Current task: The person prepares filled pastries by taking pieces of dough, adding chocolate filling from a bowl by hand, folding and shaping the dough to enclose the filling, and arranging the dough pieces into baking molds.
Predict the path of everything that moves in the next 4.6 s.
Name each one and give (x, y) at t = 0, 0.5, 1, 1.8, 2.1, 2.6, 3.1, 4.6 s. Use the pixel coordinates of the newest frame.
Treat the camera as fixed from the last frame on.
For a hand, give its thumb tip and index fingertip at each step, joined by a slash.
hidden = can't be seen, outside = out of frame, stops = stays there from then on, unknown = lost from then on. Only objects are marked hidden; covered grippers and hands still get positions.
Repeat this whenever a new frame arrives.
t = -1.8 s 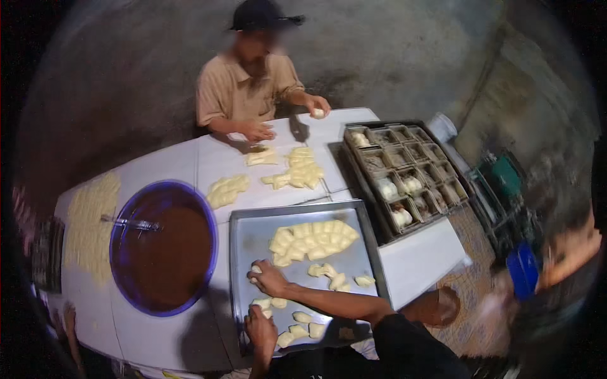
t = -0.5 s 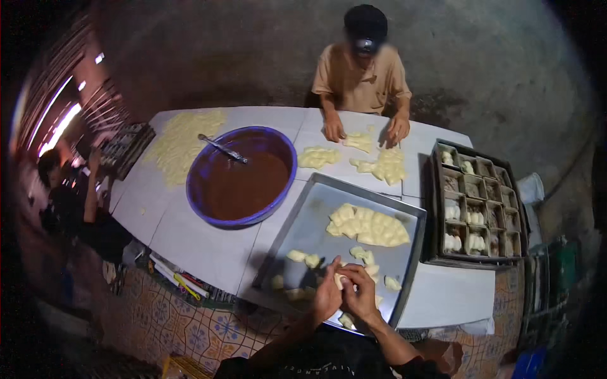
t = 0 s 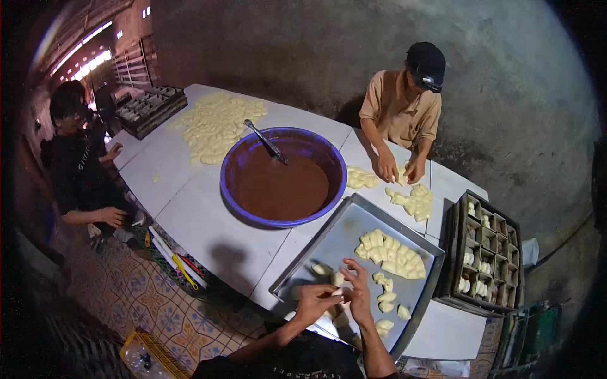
pale dough piece: (338, 293) (298, 190) (324, 256) (328, 291) (313, 307) (324, 289) stops
pale dough piece: (337, 279) (337, 279) (337, 279) (337, 279) (337, 279) (332, 275) (340, 278) (331, 261)
left hand: (338, 292)/(338, 290) (303, 176)/(300, 192) (300, 216)/(329, 240) (330, 283)/(325, 265) (315, 295)/(318, 268) (314, 276)/(319, 268) (340, 279)/(339, 274) (326, 254)/(328, 254)
right hand: (350, 281)/(340, 267) (357, 273)/(347, 250) (339, 261)/(326, 256) (334, 284)/(334, 278) (317, 304)/(320, 283) (332, 278)/(340, 264) (343, 274)/(346, 265) (328, 274)/(336, 261)

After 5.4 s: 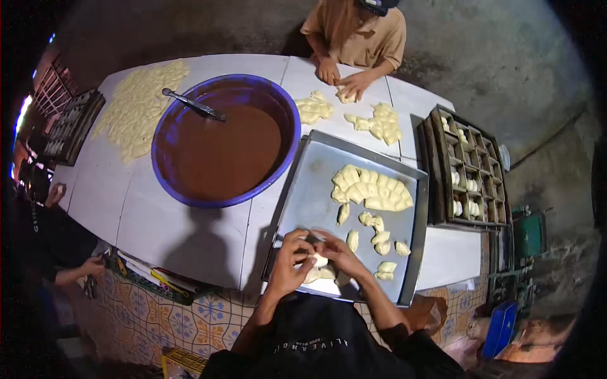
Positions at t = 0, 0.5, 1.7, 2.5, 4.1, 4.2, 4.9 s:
pale dough piece: (305, 238) (305, 238) (305, 238) hidden (293, 235) (299, 235) (444, 145)
pale dough piece: (343, 214) (343, 214) (274, 173) (301, 220) hidden hidden hidden
pale dough piece: hidden hidden hidden hidden (283, 254) (287, 250) (282, 232)
left hand: (315, 258)/(312, 241) (304, 239)/(304, 224) (243, 156)/(262, 156) (304, 226)/(297, 215) (293, 259)/(288, 248) (293, 253)/(287, 243) (275, 223)/(282, 219)
right hand: (317, 248)/(312, 229) (334, 231)/(332, 213) (328, 241)/(325, 195) (309, 237)/(307, 222) (302, 239)/(304, 219) (302, 238)/(303, 218) (454, 130)/(451, 134)

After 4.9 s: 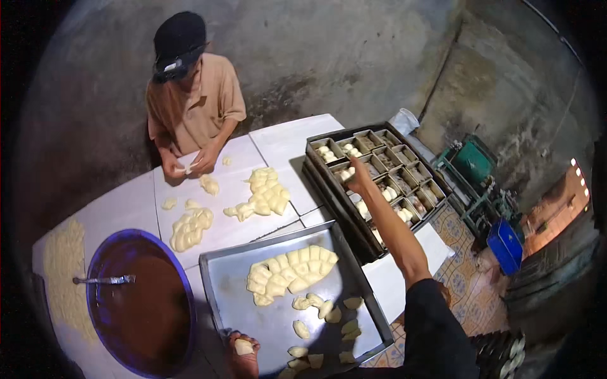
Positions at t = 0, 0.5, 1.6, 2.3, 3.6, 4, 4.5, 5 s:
pale dough piece: (244, 347) (273, 342) (176, 331) (247, 352) (257, 354) stops
pale dough piece: hidden hidden hidden hidden (294, 338) (274, 354) (169, 311) (246, 339)
left hand: (233, 342)/(237, 335) (242, 340)/(253, 320) (166, 311)/(175, 314) (257, 354)/(239, 342) (263, 364)/(257, 356) (267, 354)/(265, 350) (163, 310)/(173, 305) (204, 342)/(236, 329)
right hand: (349, 154)/(349, 156) (278, 347)/(268, 336) (266, 372)/(241, 322) (264, 352)/(250, 344) (295, 347)/(286, 336) (267, 349)/(256, 341) (268, 372)/(251, 318) (260, 335)/(253, 333)

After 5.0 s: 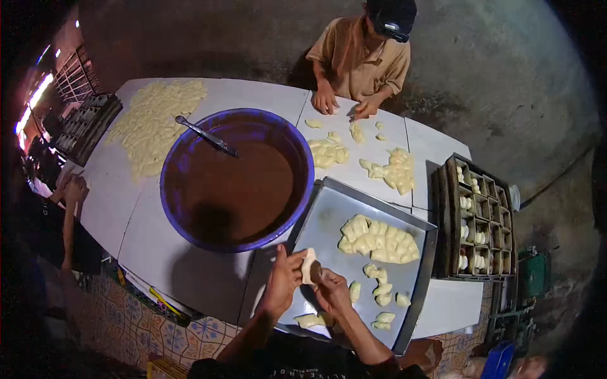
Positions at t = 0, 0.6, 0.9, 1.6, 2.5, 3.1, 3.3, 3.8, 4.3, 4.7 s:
pale dough piece: (309, 266) (322, 293) (320, 306) (318, 282) (318, 282) (318, 282) (318, 282) (318, 282) (318, 282) hidden
pale dough piece: (355, 292) (355, 292) (355, 292) (348, 296) (287, 228) (307, 269) (309, 272) (321, 299) (330, 266) hidden
left hand: (281, 243)/(313, 252) (323, 291)/(319, 282) (321, 303)/(317, 282) (298, 288)/(300, 282) (288, 215)/(289, 212) (280, 244)/(308, 250) (309, 273)/(307, 260) (319, 289)/(316, 287) (306, 279)/(305, 273) (284, 275)/(288, 275)
right hand: (322, 272)/(314, 267) (320, 294)/(319, 286) (318, 300)/(316, 279) (348, 295)/(350, 288) (332, 283)/(335, 242) (319, 272)/(311, 265) (315, 283)/(316, 270) (323, 295)/(322, 285) (335, 269)/(333, 255) (316, 276)/(320, 257)

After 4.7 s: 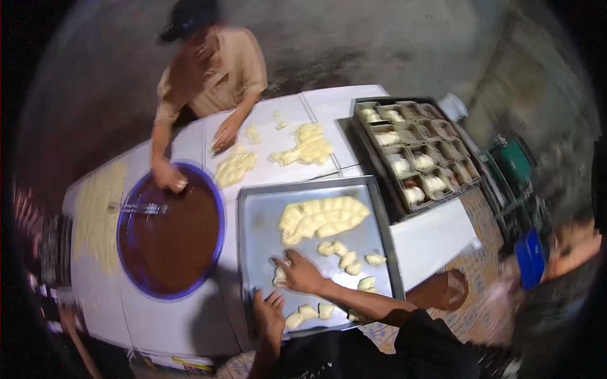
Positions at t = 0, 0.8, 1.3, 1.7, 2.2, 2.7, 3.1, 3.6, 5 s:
pale dough piece: (281, 275) (464, 174) (457, 181) stops
pale dough piece: (294, 320) (281, 312) (273, 307) (320, 310) (288, 297) (210, 259) (268, 275) (294, 290) hidden
pale dough piece: hidden hidden hidden hidden hidden hidden hidden (313, 314) (290, 301)
left hand: (257, 289)/(263, 286) (281, 318)/(275, 311) (284, 308)/(270, 300) (332, 301)/(313, 289) (257, 301)/(274, 292) (196, 225)/(214, 243) (226, 265)/(245, 263) (289, 297)/(288, 290) (283, 299)/(280, 288)
right hand: (283, 275)/(276, 257) (452, 176)/(466, 162) (390, 252)/(385, 237) (334, 287)/(329, 276) (268, 312)/(259, 290) (273, 283)/(264, 265) (273, 272)/(266, 273) (299, 291)/(297, 283) (292, 302)/(283, 290)

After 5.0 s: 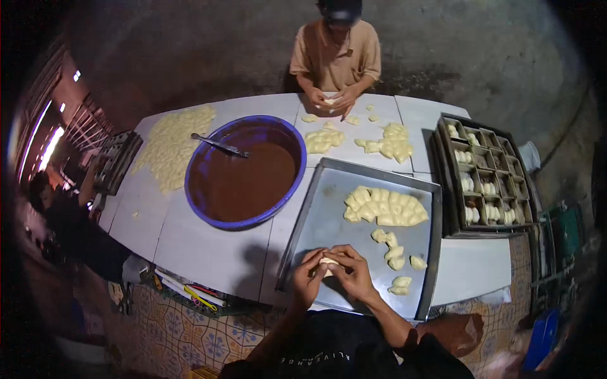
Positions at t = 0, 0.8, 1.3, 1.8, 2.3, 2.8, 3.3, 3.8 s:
pale dough piece: (328, 264) (250, 192) (317, 244) (332, 261) (335, 287) (329, 257) hidden hidden
pale dough piece: hidden hidden hidden hidden hidden hidden (325, 242) (330, 261)
left hand: (321, 261)/(324, 251) (257, 173)/(260, 185) (287, 224)/(316, 229) (330, 262)/(333, 258) (329, 274)/(325, 265) (302, 261)/(308, 256) (307, 253)/(314, 250) (323, 262)/(325, 257)
right hand: (329, 266)/(326, 252) (327, 262)/(334, 221) (329, 246)/(321, 241) (336, 259)/(336, 250) (332, 280)/(323, 269) (337, 252)/(329, 244) (328, 250)/(332, 240) (327, 259)/(319, 244)

